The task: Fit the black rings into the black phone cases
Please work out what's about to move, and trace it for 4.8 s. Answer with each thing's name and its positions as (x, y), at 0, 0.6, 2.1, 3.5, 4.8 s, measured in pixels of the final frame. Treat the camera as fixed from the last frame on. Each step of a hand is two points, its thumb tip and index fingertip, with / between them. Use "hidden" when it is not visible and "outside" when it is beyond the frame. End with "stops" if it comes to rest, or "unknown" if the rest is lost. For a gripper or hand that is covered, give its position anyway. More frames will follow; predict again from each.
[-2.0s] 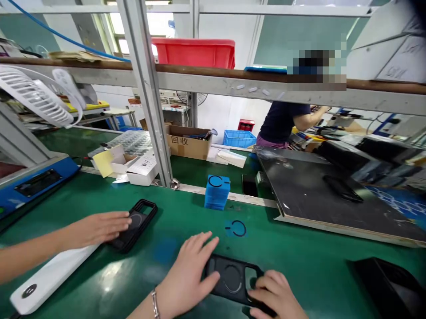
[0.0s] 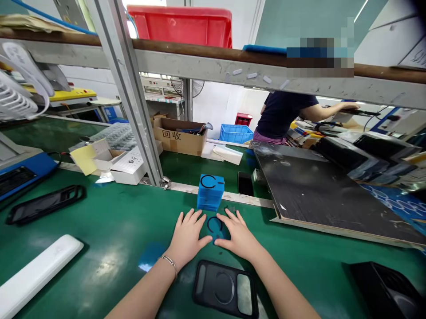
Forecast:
black ring: (215, 225) (220, 230) (238, 271) (225, 288) (223, 288)
blue backing film: (216, 228) (220, 233) (193, 233) stops
left hand: (209, 237)/(208, 218) (216, 232)/(213, 241) (230, 262)/(240, 260) (208, 315)/(217, 269) (202, 315)/(220, 306)
right hand: (215, 244)/(214, 217) (226, 234)/(216, 228) (246, 279)/(239, 263) (235, 282)/(245, 288) (240, 300)/(231, 286)

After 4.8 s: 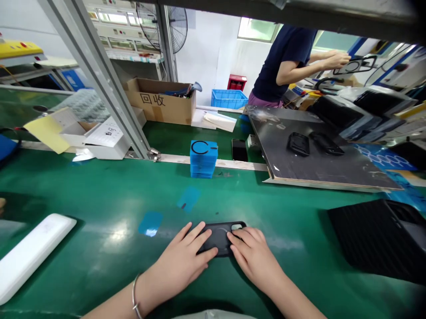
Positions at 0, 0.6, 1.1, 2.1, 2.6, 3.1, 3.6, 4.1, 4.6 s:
black phone case: (218, 239) (222, 240) (231, 237) (225, 239) stops
black phone case: (299, 143) (299, 143) (299, 143) (299, 143) (299, 143) (301, 138) (294, 145) (276, 217) hidden
stack of black phone cases: (379, 239) (379, 239) (387, 238) (226, 230) (81, 199) outside stops
left hand: (202, 261)/(217, 253) (202, 261)/(215, 245) (236, 247)/(245, 227) (192, 209)/(197, 190) unknown
right hand: (234, 247)/(226, 237) (282, 236)/(273, 226) outside/(401, 254) unknown

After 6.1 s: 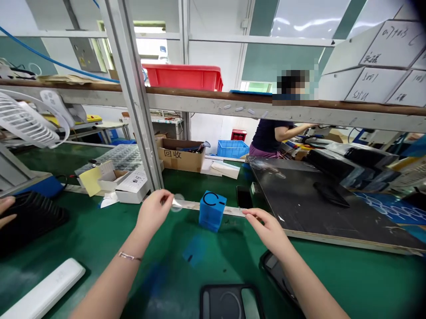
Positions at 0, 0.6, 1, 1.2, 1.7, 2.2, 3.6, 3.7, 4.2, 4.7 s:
black phone case: (278, 276) (278, 276) (278, 276) (278, 276) (278, 276) (278, 276) (236, 306) (237, 306) (226, 308) (227, 309)
black ring: (210, 198) (210, 198) (210, 199) (213, 197) (240, 265) (267, 316) (272, 301) (262, 309) (229, 306) (229, 309)
blue backing film: hidden hidden (212, 201) (215, 199) (244, 264) (250, 305) (202, 246) stops
clear round film with tab: (177, 203) hidden hidden hidden (173, 228) stops
left hand: (174, 196)/(176, 201) (191, 211)/(194, 212) (207, 215)/(204, 189) (216, 212)/(212, 192) (231, 245)/(222, 262) (250, 276)/(238, 295) outside/(229, 280) outside/(229, 276) outside/(216, 286) outside/(221, 300)
right hand: (245, 213)/(239, 214) (220, 199)/(222, 203) (219, 197)/(220, 204) (223, 187)/(224, 193) (255, 250)/(257, 262) outside (286, 298)/(294, 285) (272, 300)/(282, 297) (239, 297)/(253, 315) (239, 302)/outside

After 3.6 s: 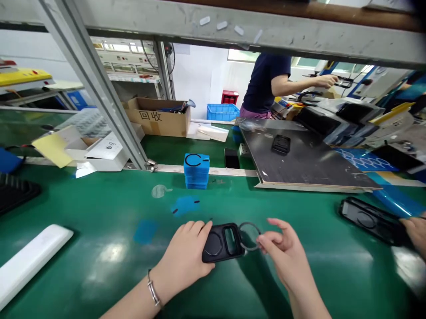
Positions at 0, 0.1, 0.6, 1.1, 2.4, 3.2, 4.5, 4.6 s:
black phone case: (218, 243) (219, 242) (208, 244) (208, 243) (182, 224) (158, 221) stops
black ring: (249, 236) (240, 242) (213, 243) (212, 245) (182, 225) (159, 221) stops
left hand: (209, 266)/(213, 226) (210, 268)/(213, 223) (198, 271)/(202, 231) (199, 271)/(206, 240) (168, 245)/(167, 213) (209, 160)/(201, 162) (212, 207)/(205, 209) (208, 196)/(203, 200)
right hand: (260, 232)/(268, 223) (249, 235)/(258, 232) (221, 237)/(232, 246) (221, 240)/(223, 251) (241, 239)/(230, 228) (245, 228)/(238, 226) (237, 205)/(230, 204) (239, 206)/(232, 205)

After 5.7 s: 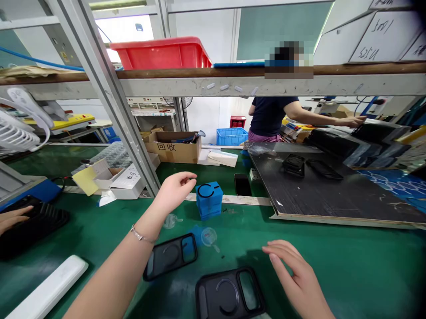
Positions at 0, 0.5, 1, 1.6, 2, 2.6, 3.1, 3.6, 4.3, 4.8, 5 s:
stack of blue ring sheets: (209, 200) (209, 200) (211, 200) (204, 203) (207, 215) (213, 211) stops
black ring: (206, 191) (206, 191) (210, 189) (182, 195) (182, 239) (214, 286) (222, 304) (253, 289) (244, 290) (227, 295) (226, 294)
blue backing film: hidden hidden (212, 188) (183, 191) (185, 237) (208, 290) (218, 314) (191, 246) (183, 231) (178, 222) (178, 222)
left hand: (195, 181)/(199, 180) (219, 181)/(215, 183) (216, 181)/(216, 184) (172, 176)/(170, 186) (171, 227)/(170, 230) (206, 293)/(210, 275) (226, 288)/(220, 299) (191, 231)/(190, 238) (193, 235)/(189, 224) outside/(215, 291) outside/(216, 293)
right hand: (270, 257)/(261, 254) (267, 257)/(259, 254) (269, 257)/(260, 254) (197, 200)/(202, 183) (223, 216)/(195, 218) (219, 277)/(217, 260) (230, 302)/(215, 305) (269, 297)/(269, 309) (250, 281)/(265, 291) (232, 281)/(247, 289) (233, 284)/(244, 288)

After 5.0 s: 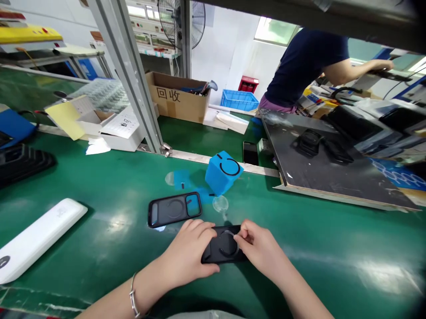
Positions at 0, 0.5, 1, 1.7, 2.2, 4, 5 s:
left hand: (215, 275)/(219, 242) (215, 276)/(222, 237) (220, 269)/(224, 238) (218, 269)/(224, 239) (215, 265)/(222, 251) (151, 190)/(146, 160) (216, 161)/(210, 166)
right hand: (236, 237)/(247, 241) (239, 235)/(245, 240) (241, 240)/(234, 239) (239, 262)/(227, 259) (238, 266)/(229, 255) (294, 156)/(295, 156) unknown

